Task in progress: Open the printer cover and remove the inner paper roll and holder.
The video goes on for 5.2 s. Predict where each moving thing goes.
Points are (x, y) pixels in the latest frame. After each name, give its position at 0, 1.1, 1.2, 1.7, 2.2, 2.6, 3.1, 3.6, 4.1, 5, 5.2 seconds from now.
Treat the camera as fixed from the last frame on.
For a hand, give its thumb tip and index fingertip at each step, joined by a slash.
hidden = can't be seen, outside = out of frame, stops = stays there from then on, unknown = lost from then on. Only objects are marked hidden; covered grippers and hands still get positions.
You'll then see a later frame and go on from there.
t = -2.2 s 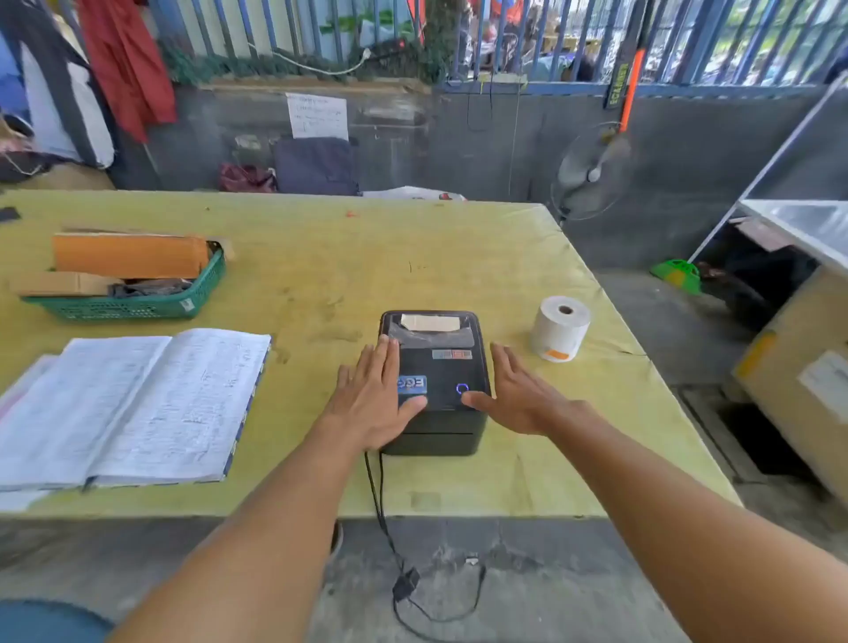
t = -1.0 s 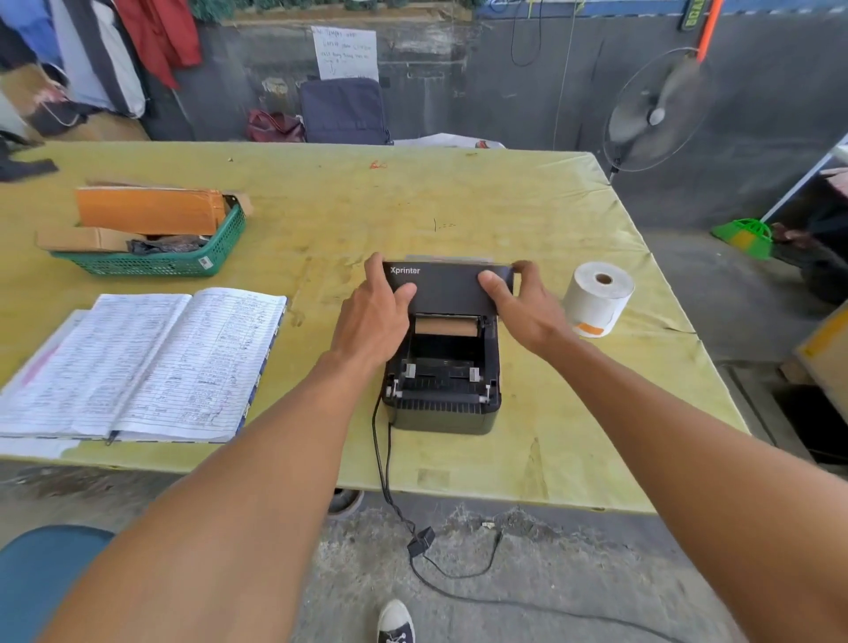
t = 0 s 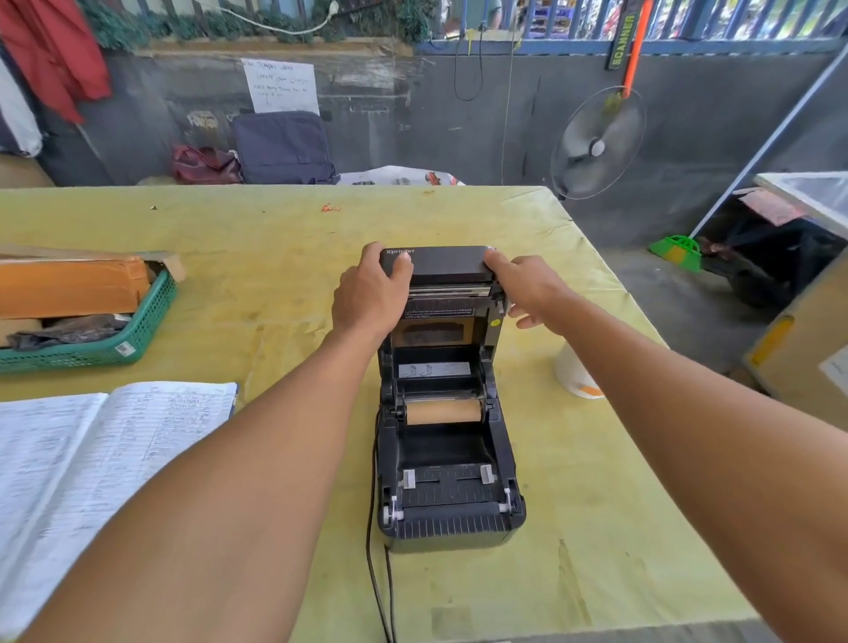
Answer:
empty brown cardboard core: (443, 411) (443, 411) (444, 412) (472, 363) (594, 451) (626, 459) (623, 483) (633, 460) (602, 458) (631, 449) (649, 425)
black plastic spindle rod: hidden hidden hidden (474, 364) (596, 451) (645, 459) (636, 481) (647, 457) (694, 436) (684, 511) (684, 511)
flat black roll guide plate: (484, 408) (484, 408) (484, 408) (515, 364) (639, 463) (698, 467) (709, 481) (713, 487) (716, 494) stops
flat black roll guide plate: (403, 411) (403, 411) (403, 410) (427, 359) (549, 431) (576, 453) (576, 483) (587, 467) (561, 469) (584, 457) (603, 452)
left hand: (400, 253)/(380, 247) (415, 429)/(402, 395) (415, 425)/(402, 400) (439, 355)/(440, 367) (591, 430)/(568, 433) (614, 450)/(602, 450) (613, 470)/(596, 473) (623, 449)/(607, 455) (588, 451)/(579, 450) (604, 440)/(601, 444) (612, 432)/(623, 438)
right hand: (490, 250)/(496, 288) (480, 428)/(476, 384) (474, 426)/(472, 392) (509, 366)/(503, 367) (636, 454)/(620, 462) (690, 459)/(681, 471) (705, 487)/(726, 484) (686, 442)/(676, 451) (728, 406)/(712, 415) (654, 441)/(644, 444) (659, 407)/(651, 413)

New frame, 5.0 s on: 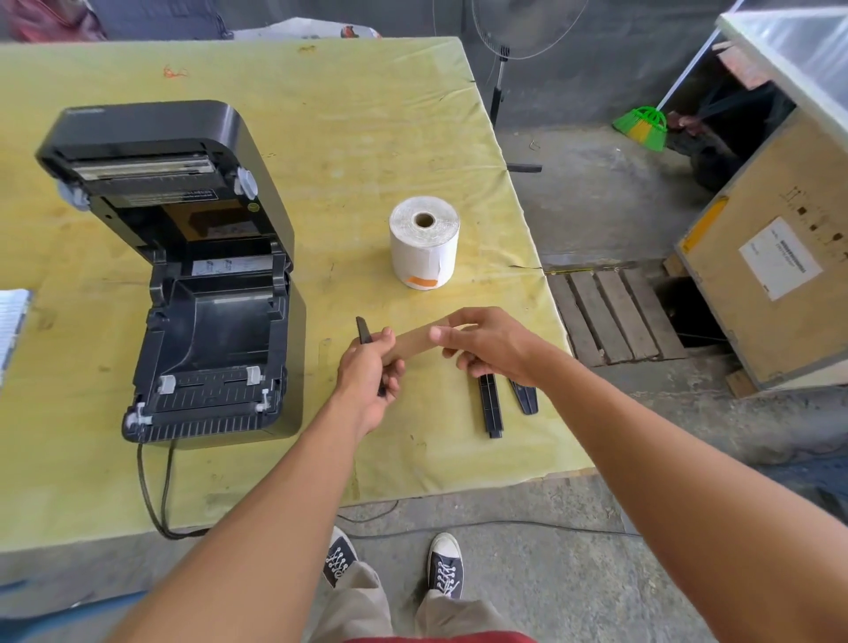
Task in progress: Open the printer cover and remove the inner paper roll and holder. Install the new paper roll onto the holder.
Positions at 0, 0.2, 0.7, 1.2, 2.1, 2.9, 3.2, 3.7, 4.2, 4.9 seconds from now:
empty brown cardboard core: (415, 342) (433, 316) (439, 378) stops
flat black roll guide plate: (371, 353) (389, 346) (388, 386) (395, 390) stops
white label paper roll: (424, 243) (424, 243) (424, 243) (424, 243) (424, 243) (428, 241) (426, 233) (394, 231) (360, 275) (360, 265)
small orange tape strip: (423, 281) (423, 281) (423, 281) (423, 281) (423, 281) (425, 282) (433, 273) (417, 201) (372, 244) hidden
left hand: (395, 334)/(393, 339) (401, 326)/(413, 331) (391, 374)/(391, 387) (401, 392)/(375, 376) (343, 314)/(339, 292) (431, 257)/(426, 223) (443, 230)/(421, 218) (368, 187)/(377, 211) (318, 230)/(330, 262) (319, 217)/(328, 251)
right hand: (429, 333)/(438, 336) (443, 296)/(445, 304) (420, 358)/(445, 363) (420, 364)/(443, 356) (438, 316)/(463, 321) (459, 277)/(465, 266) (449, 269)/(443, 251) (397, 208)/(419, 184) (356, 267)/(362, 228) (374, 225)/(384, 236)

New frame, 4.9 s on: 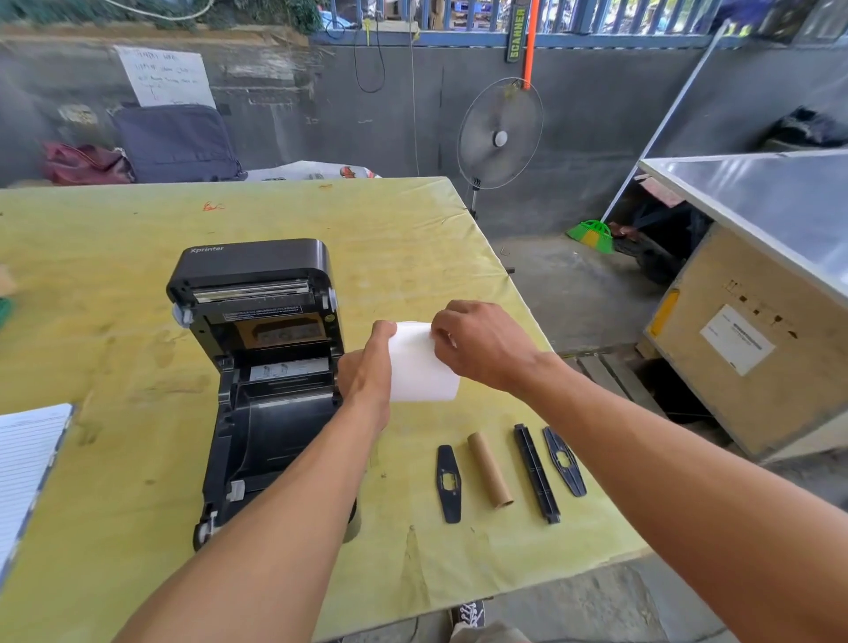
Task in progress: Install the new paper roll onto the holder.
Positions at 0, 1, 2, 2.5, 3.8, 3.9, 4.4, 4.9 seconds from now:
black plastic spindle rod: (537, 473) (537, 473) (537, 473) (537, 473) (537, 473) (534, 441) (514, 345) (485, 311)
white label paper roll: (421, 362) (422, 367) (419, 352) (412, 377) (456, 392) (454, 389) (443, 363) (437, 323)
left hand: (396, 324)/(396, 351) (401, 336)/(405, 356) (400, 321)/(401, 339) (382, 338)/(385, 357) (434, 364)/(437, 378) (432, 360)/(432, 376) (419, 333)/(420, 353) (411, 293)/(412, 314)
right hand: (443, 329)/(447, 337) (491, 320)/(486, 328) (486, 374)/(502, 391) (425, 364)/(427, 379) (528, 444)/(531, 424) (530, 420)/(536, 394) (528, 335)/(555, 324) (488, 304)/(518, 298)

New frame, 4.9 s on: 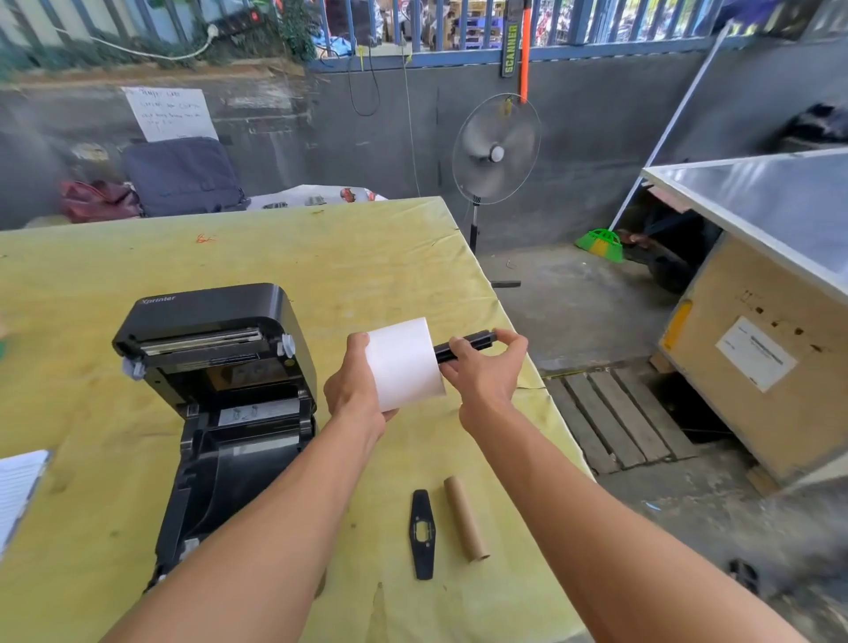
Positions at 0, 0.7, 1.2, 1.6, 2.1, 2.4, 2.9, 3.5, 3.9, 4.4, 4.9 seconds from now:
black plastic spindle rod: (453, 349) (451, 387) (461, 393) (463, 386) (462, 387) (452, 384) (445, 385) hidden hidden hidden (417, 382)
flat black roll guide plate: (547, 510) (547, 510) (547, 510) (544, 499) (476, 388) (458, 386) (454, 384) (454, 383) (458, 384) (481, 368) (524, 373)
white label paper roll: (403, 363) (419, 390) (432, 402) (432, 394) (429, 395) (415, 393) (408, 391) (417, 389) (422, 389) (443, 389) (476, 391)
left hand: (371, 334)/(377, 355) (388, 358)/(392, 385) (401, 372)/(402, 395) (399, 363)/(400, 387) (397, 363)/(399, 388) (382, 362)/(384, 388) (374, 360)/(376, 384) (384, 356)/(386, 379) (390, 355)/(393, 379) (410, 353)/(411, 380) (392, 374)/(404, 398)
right hand: (455, 343)/(487, 335) (458, 376)/(454, 385) (527, 453)/(534, 446) (543, 483)/(545, 477) (477, 374)/(471, 393) (479, 395)/(450, 398) (450, 395)/(454, 384) (459, 381)/(459, 382) (468, 381)/(461, 383) (451, 352)/(468, 380) (490, 361)/(500, 386)

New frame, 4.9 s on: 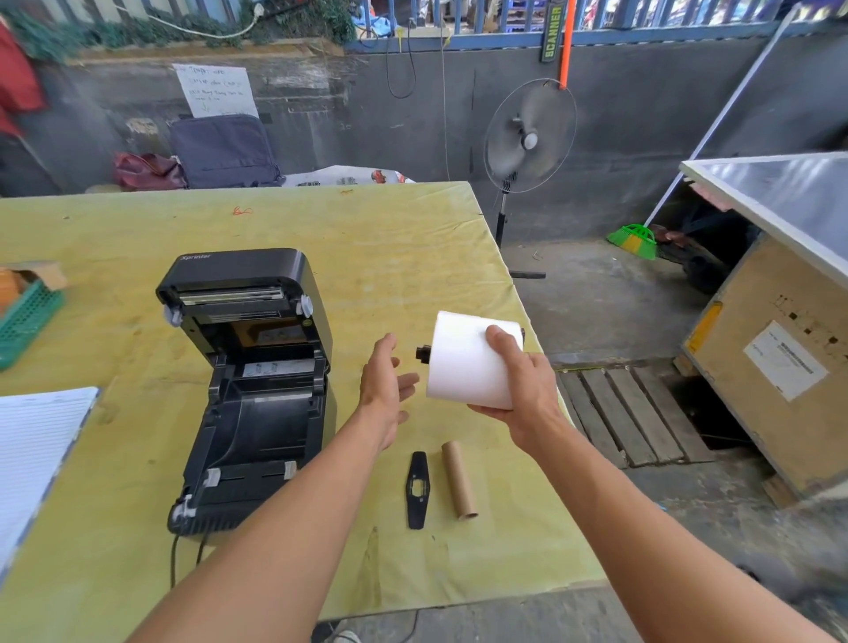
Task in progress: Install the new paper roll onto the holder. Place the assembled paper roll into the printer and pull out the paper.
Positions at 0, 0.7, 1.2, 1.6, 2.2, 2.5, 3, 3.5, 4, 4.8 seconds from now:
black plastic spindle rod: (424, 354) (442, 366) (407, 348) hidden hidden hidden hidden hidden hidden hidden
flat black roll guide plate: (522, 347) (506, 334) (495, 325) (489, 327) (357, 354) hidden hidden hidden hidden (277, 402)
flat black roll guide plate: (417, 489) (404, 434) (406, 347) (401, 350) (262, 394) hidden hidden hidden hidden (206, 408)
white label paper roll: (474, 361) (489, 369) (453, 347) (446, 350) (319, 379) (247, 388) (230, 390) (245, 397) (255, 404) (253, 410)
left hand: (398, 340)/(409, 364) (397, 421)/(400, 437) (397, 353)/(416, 337) (397, 348)/(409, 344) (278, 362)/(283, 372) (205, 364)/(215, 384) (198, 377)/(208, 401) (221, 391)/(228, 403) (223, 395)/(230, 393) (227, 413)/(210, 422)
right hand: (489, 332)/(499, 360) (501, 339)/(515, 367) (464, 315)/(485, 343) (456, 316)/(473, 343) (339, 358)/(366, 366) (261, 362)/(304, 361) (232, 385)/(278, 375) (245, 389)/(286, 383) (258, 400)/(286, 396) (269, 405)/(292, 406)

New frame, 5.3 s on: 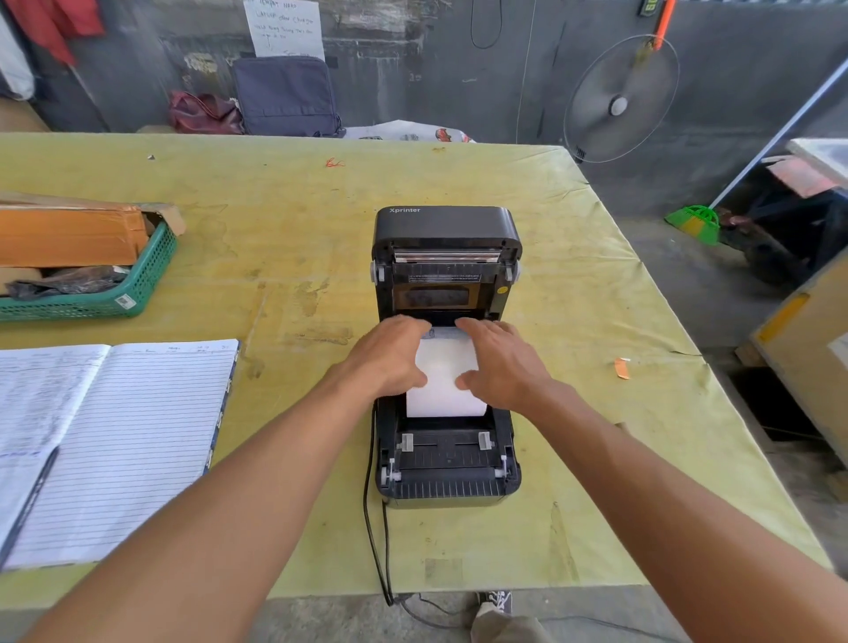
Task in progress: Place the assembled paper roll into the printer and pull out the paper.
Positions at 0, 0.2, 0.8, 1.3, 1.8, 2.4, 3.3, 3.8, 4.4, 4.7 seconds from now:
left hand: (418, 378)/(422, 326) (417, 390)/(426, 343) (408, 421)/(428, 389) (415, 422)/(415, 427) (408, 430)/(416, 439) (426, 439)/(418, 445) (414, 439)/(415, 445) (402, 465)/(412, 476) (403, 509)/(408, 522) (410, 506)/(414, 522)
right hand: (459, 378)/(462, 315) (463, 391)/(456, 339) (489, 427)/(474, 393) (491, 435)/(490, 433) (495, 435)/(477, 434) (468, 436)/(477, 453) (487, 466)/(479, 462) (493, 482)/(475, 475) (488, 524)/(476, 516) (490, 503)/(478, 495)

